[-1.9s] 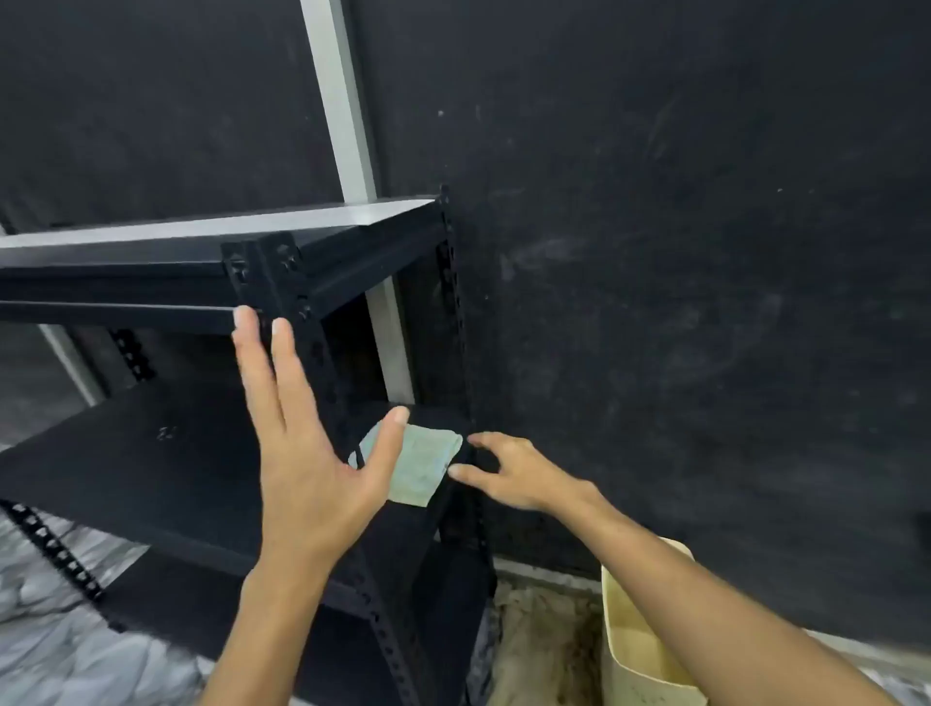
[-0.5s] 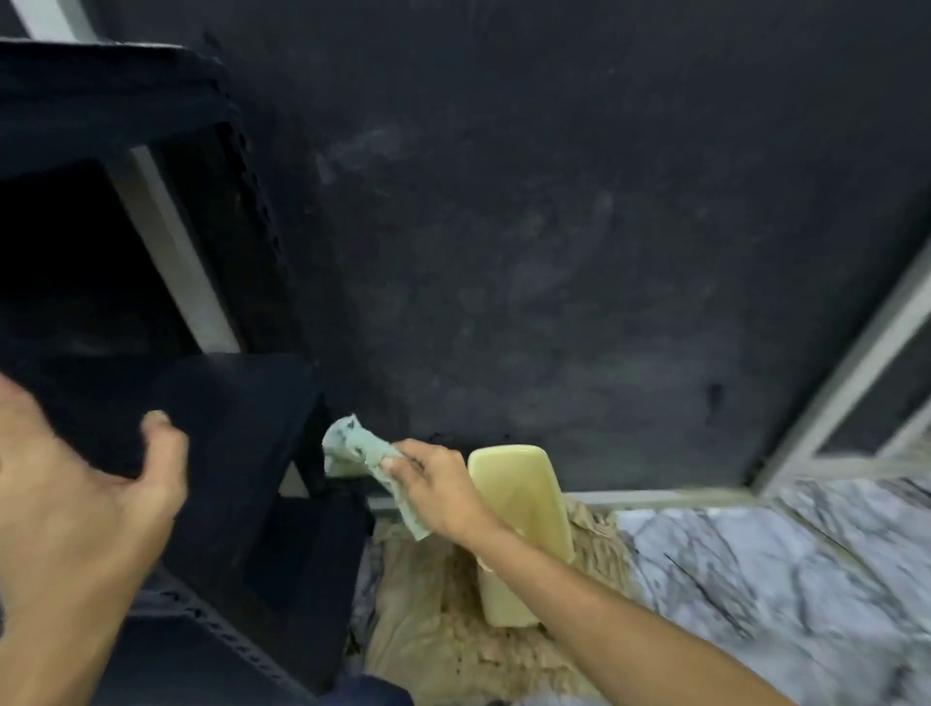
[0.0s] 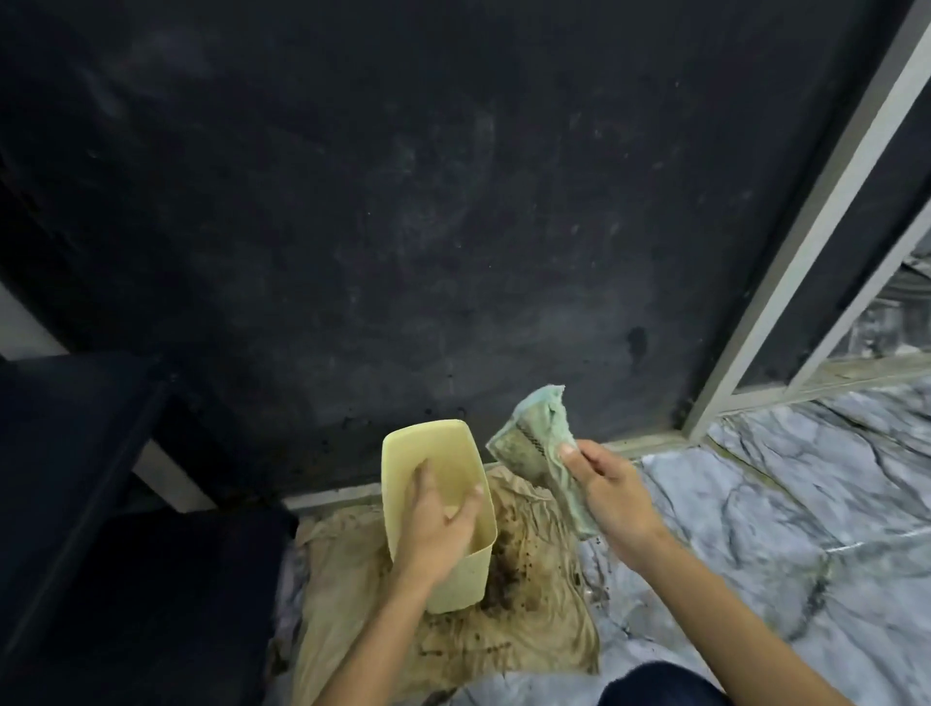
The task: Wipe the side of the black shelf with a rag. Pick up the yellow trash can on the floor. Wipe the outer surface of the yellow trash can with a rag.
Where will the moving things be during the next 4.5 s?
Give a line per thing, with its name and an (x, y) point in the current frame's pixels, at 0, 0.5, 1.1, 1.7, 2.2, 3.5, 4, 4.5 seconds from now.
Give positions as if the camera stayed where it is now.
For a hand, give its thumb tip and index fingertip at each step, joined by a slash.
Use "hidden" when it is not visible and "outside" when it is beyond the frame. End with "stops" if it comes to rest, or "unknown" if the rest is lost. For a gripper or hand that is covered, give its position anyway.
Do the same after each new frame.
light blue-green rag: (541, 448) (549, 518) (420, 483) (490, 504) (466, 525) (487, 518) (434, 493) (496, 502)
yellow plastic trash can: (438, 509) (420, 516) (435, 541) (433, 552) (431, 552) (439, 543) (441, 551) (444, 555)
left hand: (481, 482)/(427, 450) (469, 556)/(474, 511) (426, 590)/(433, 550) (422, 604)/(418, 556) (424, 609)/(421, 565) (434, 586)/(427, 552) (438, 601)/(435, 561) (435, 463)/(435, 485)
right hand: (564, 444)/(550, 460) (565, 507)/(550, 510) (424, 491)/(418, 464) (483, 516)/(483, 489) (467, 550)/(459, 517) (478, 532)/(476, 505) (417, 512)/(408, 481) (501, 514)/(497, 494)

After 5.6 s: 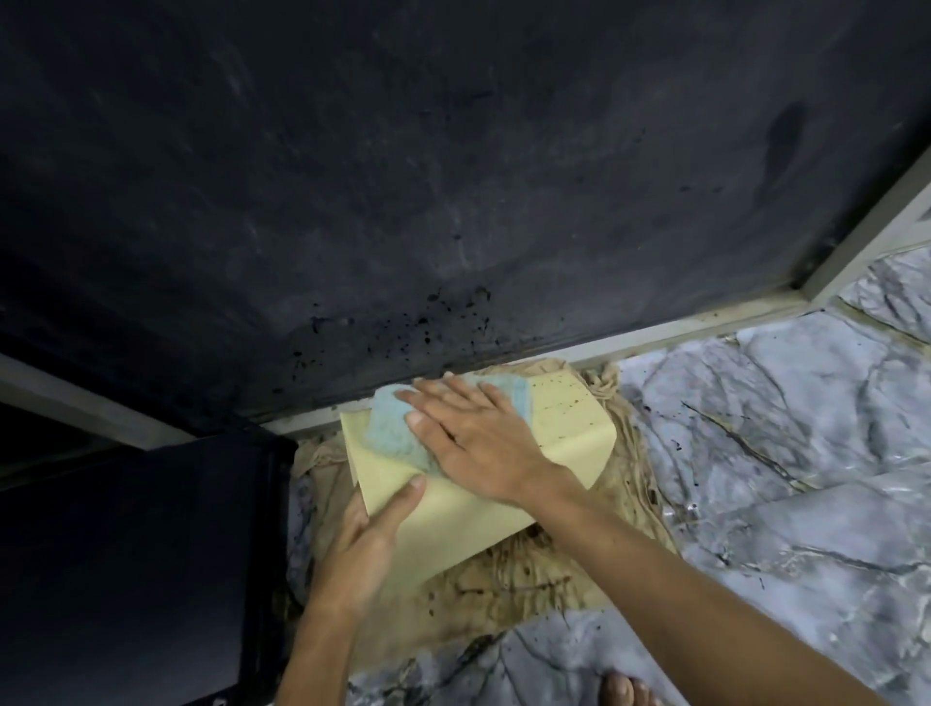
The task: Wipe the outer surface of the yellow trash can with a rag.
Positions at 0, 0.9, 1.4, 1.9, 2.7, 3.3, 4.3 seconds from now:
light blue-green rag: (429, 415) (540, 406) (500, 415) (477, 429) (552, 413) (477, 421) (463, 402)
left hand: (425, 469)/(413, 450) (416, 483)/(418, 467) (422, 474)/(415, 459) (429, 484)/(422, 469) (400, 428)/(399, 446) (444, 485)/(418, 426) (473, 508)/(466, 481)
right hand: (416, 413)/(402, 384) (544, 405)/(532, 372) (483, 433)/(472, 386) (461, 463)/(446, 410) (563, 422)/(554, 402) (500, 412)/(477, 405) (447, 415)/(442, 377)

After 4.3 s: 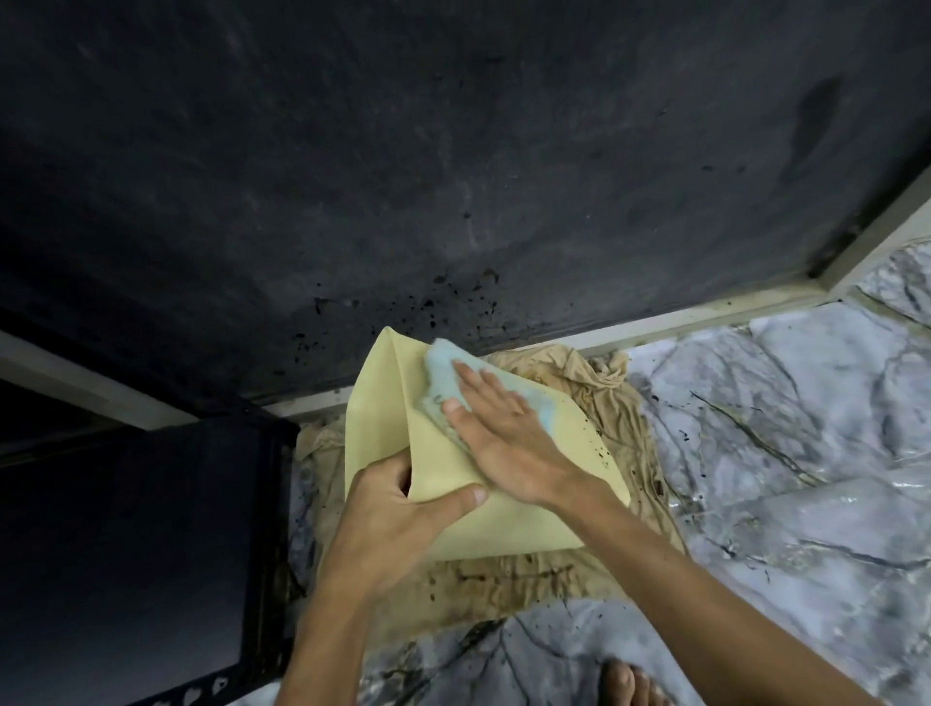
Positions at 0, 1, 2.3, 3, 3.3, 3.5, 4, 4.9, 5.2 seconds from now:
light blue-green rag: (468, 387) (532, 407) (507, 398) (616, 434) (599, 399) (525, 379) (504, 419) (452, 382) (542, 414)
yellow plastic trash can: (465, 459) (466, 444) (459, 453) (454, 464) (431, 436) (415, 443) (433, 456) (441, 446) (434, 441)
left hand: (477, 496)/(471, 469) (486, 507)/(478, 464) (459, 509)/(445, 479) (431, 406)/(432, 397) (460, 448)/(456, 383) (488, 441)/(476, 406) (478, 470)/(473, 432) (464, 470)/(459, 437) (452, 452)/(451, 430)
right hand: (452, 401)/(447, 362) (521, 395)/(521, 361) (498, 404)/(492, 369) (636, 404)/(610, 408) (629, 360)/(583, 367) (549, 345)/(504, 357) (497, 378)/(486, 354) (442, 387)/(427, 337) (533, 403)/(534, 370)

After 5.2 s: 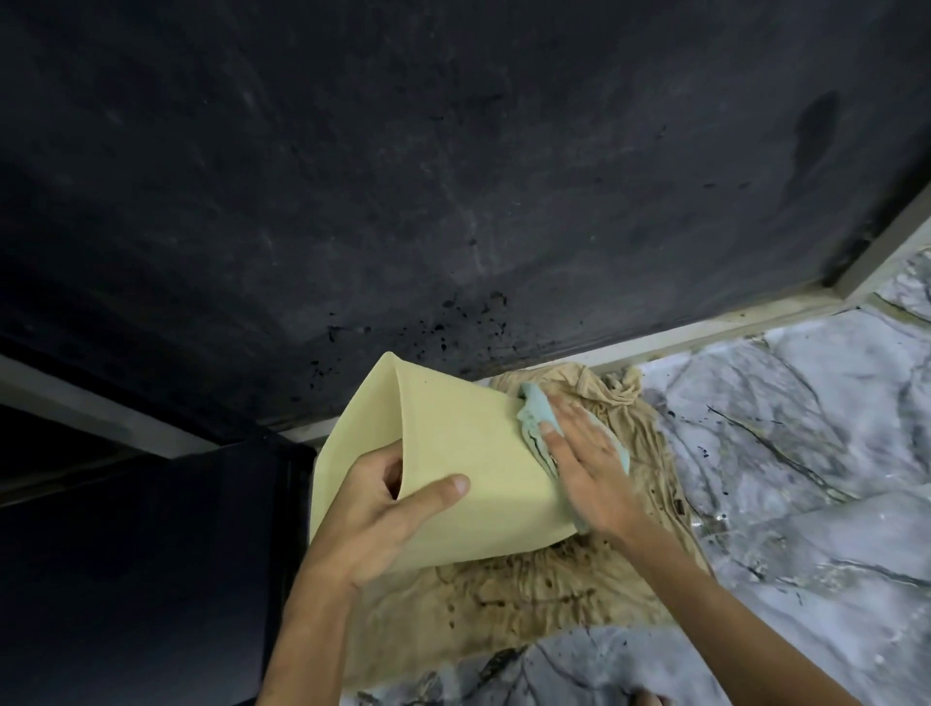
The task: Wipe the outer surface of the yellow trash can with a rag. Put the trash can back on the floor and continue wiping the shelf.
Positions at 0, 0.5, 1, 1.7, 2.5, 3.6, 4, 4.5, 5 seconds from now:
light blue-green rag: (556, 437) (557, 449) (510, 432) (430, 419) (608, 465) (759, 477) hidden hidden outside
yellow plastic trash can: (448, 469) (445, 480) (443, 476) (457, 487) (472, 483) (358, 505) stops
left hand: (466, 481)/(464, 458) (442, 488)/(447, 471) (435, 483)/(432, 469) (440, 500)/(441, 478) (434, 559)/(435, 514) (281, 660)/(246, 433) unknown
right hand: (546, 426)/(546, 393) (556, 421)/(557, 397) (502, 435)/(494, 393) (420, 422)/(401, 378) (621, 443)/(607, 465) (775, 414)/(719, 381) unknown

